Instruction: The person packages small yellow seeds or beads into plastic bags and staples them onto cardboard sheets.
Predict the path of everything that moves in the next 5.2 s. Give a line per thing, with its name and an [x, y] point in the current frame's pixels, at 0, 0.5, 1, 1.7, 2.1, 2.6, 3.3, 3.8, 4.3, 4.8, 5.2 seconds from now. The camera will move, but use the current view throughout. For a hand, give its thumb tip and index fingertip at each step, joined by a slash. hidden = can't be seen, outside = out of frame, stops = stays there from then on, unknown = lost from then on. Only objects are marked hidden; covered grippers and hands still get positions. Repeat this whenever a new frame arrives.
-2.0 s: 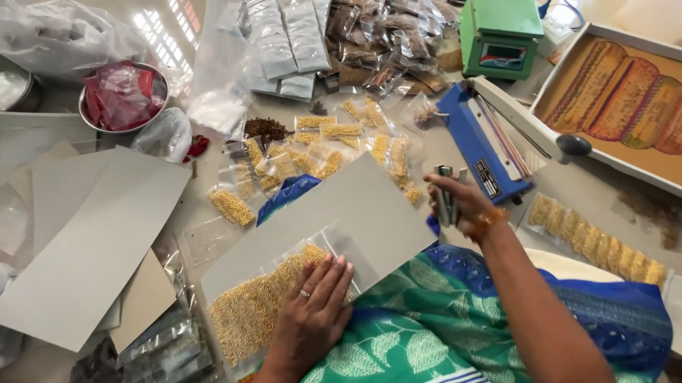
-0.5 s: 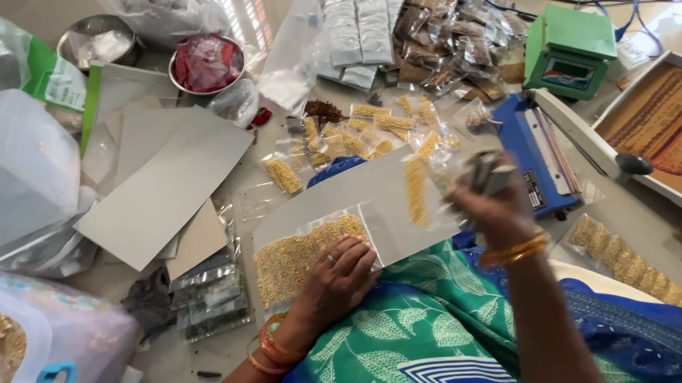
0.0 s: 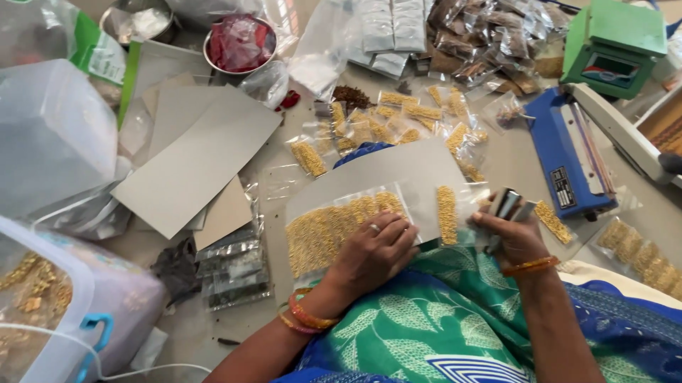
grey cardboard sheet with stapled seed packets: [378, 211] [400, 211] stops
metal stapler: [505, 216] [526, 222] [529, 222] [528, 225] [529, 226] [527, 226] [527, 227] stops
small clear packet of yellow seeds: [449, 215] [476, 213] [479, 212] [477, 215] stops
left hand: [416, 254]/[414, 229] [271, 238]/[240, 217] [295, 233]/[289, 215] [310, 226]/[310, 226] [329, 226]/[315, 230] [336, 232]/[315, 230] [335, 231]/[313, 232] [335, 232]/[313, 231] [336, 233]/[304, 199] [338, 236]/[327, 194] [330, 231]/[350, 201]
right hand: [478, 216]/[488, 198] [508, 218]/[522, 203] [513, 218]/[525, 204] [511, 221]/[523, 207] [511, 221]/[523, 207] [511, 222]/[523, 208] stops

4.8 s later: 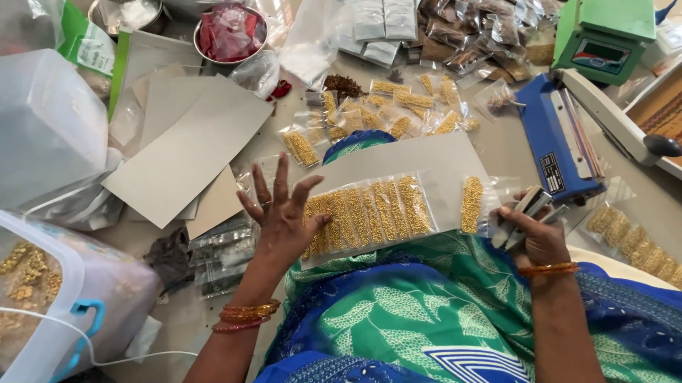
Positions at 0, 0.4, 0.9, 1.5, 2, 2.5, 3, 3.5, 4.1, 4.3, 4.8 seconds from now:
grey cardboard sheet with stapled seed packets: [394, 198] [394, 198] [394, 198] [394, 198] [394, 198] [394, 198] [394, 198] [394, 198] [394, 198] [394, 198] [379, 198]
metal stapler: [522, 215] [523, 215] [520, 216] [522, 214] [521, 214] [522, 215] [524, 216] [524, 218] [526, 217] [525, 218] [498, 219]
small clear packet of yellow seeds: [472, 204] [472, 204] [471, 205] [473, 203] [471, 204] [473, 204] [474, 205] [474, 205] [474, 204] [472, 206] [446, 212]
left hand: [332, 223]/[319, 180] [323, 217]/[342, 187] [325, 218]/[349, 184] [299, 222]/[279, 176] [312, 228]/[292, 188] [315, 228]/[303, 188] [309, 214]/[329, 207] [358, 213]/[326, 211] [355, 199]/[375, 201] [377, 213]/[392, 199] [395, 230]/[406, 212]
right hand: [508, 210]/[520, 196] [506, 210]/[520, 196] [505, 210]/[518, 197] [506, 209]/[519, 195] [506, 211]/[519, 197] [507, 210]/[520, 196] [508, 210]/[522, 196] [509, 211]/[521, 198] [509, 211]/[521, 198] [508, 213]/[520, 200] [477, 216]/[482, 204]

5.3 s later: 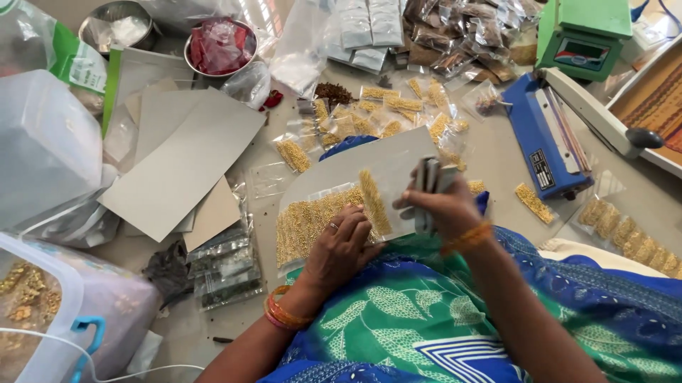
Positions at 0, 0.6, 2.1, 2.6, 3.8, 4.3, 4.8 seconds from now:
grey cardboard sheet with stapled seed packets: [364, 200] [355, 193] [401, 190] [401, 190] [401, 190] [378, 191] [367, 197]
metal stapler: [428, 194] [460, 200] [515, 219] [513, 221] [514, 219] [482, 211] [460, 186]
small clear packet of yellow seeds: [375, 202] [413, 194] [476, 202] [475, 202] [473, 200] [434, 200] [402, 184]
left hand: [383, 247]/[370, 223] [378, 228]/[364, 212] [325, 200]/[327, 199] [358, 201]/[328, 198] [412, 205]/[379, 195] [428, 238]/[415, 207] [394, 238]/[390, 213]
right hand: [407, 192]/[414, 178] [442, 195]/[449, 181] [504, 210]/[512, 205] [504, 210]/[514, 205] [503, 209]/[511, 202] [466, 203]/[474, 193] [438, 183]/[446, 167]

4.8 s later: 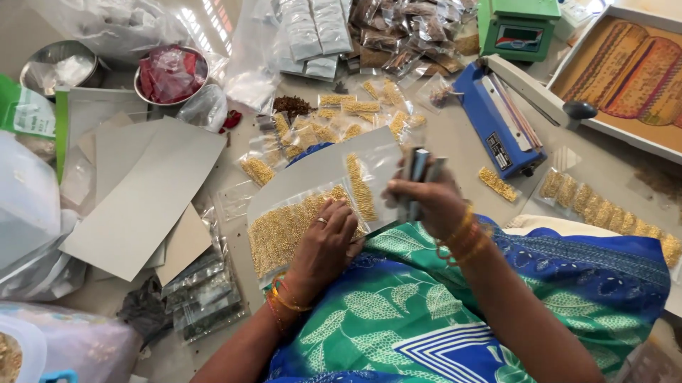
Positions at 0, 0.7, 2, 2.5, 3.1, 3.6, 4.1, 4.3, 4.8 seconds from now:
grey cardboard sheet with stapled seed packets: [332, 205] [327, 202] [335, 198] [328, 200] [325, 197] [322, 195] [319, 200] stops
metal stapler: [417, 183] [404, 177] [377, 214] [452, 167] [427, 131] [444, 104] [403, 187] [400, 188] [415, 240]
small clear packet of yellow seeds: [362, 188] [348, 201] [349, 201] [334, 202] [332, 199] [332, 194] [330, 201] stops
small clear packet of yellow seeds: [397, 123] [397, 123] [397, 123] [397, 123] [403, 118] [407, 117] [341, 188] stops
left hand: [363, 242]/[355, 217] [360, 237]/[357, 207] [358, 227]/[357, 195] [353, 233]/[359, 207] [350, 234]/[355, 207] [349, 233]/[354, 207] [349, 238]/[342, 218] [351, 237]/[358, 207] [354, 236]/[359, 206]
right hand: [395, 183]/[402, 166] [379, 187]/[392, 174] [370, 207]/[363, 202] [432, 158]/[430, 157] [414, 134]/[432, 127] [426, 120]/[440, 106] [382, 194]/[389, 183] [378, 197]/[387, 187] [406, 224]/[399, 230]

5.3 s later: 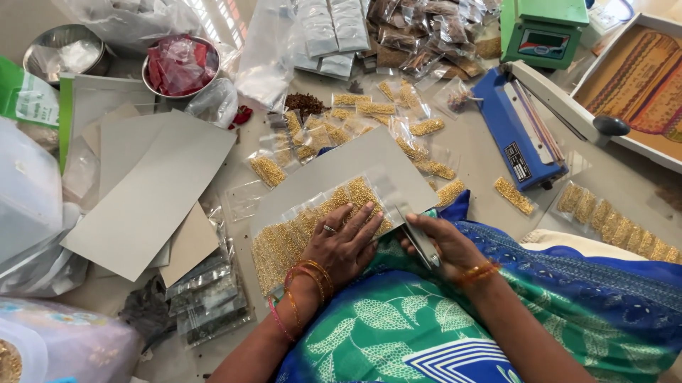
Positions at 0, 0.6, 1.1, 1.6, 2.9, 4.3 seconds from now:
grey cardboard sheet with stapled seed packets: [341, 207] [341, 207] [341, 211] [350, 214] [369, 226] [298, 202]
metal stapler: [417, 236] [409, 241] [415, 243] [419, 242] [455, 232] [448, 265]
small clear packet of yellow seeds: [346, 210] [347, 211] [349, 212] [356, 217] [352, 224] hidden
small clear packet of yellow seeds: [369, 204] [365, 206] [366, 210] [371, 214] [357, 239] hidden
left hand: [373, 243]/[380, 215] [372, 245]/[380, 217] [371, 248]/[380, 219] [398, 273]/[407, 276] [340, 244]/[352, 229] [288, 251]/[285, 239]
right hand: [413, 219]/[405, 226] [404, 222]/[398, 229] [409, 222]/[401, 231] [411, 221]/[413, 219] [442, 237]/[427, 230] [609, 255]/[628, 240]

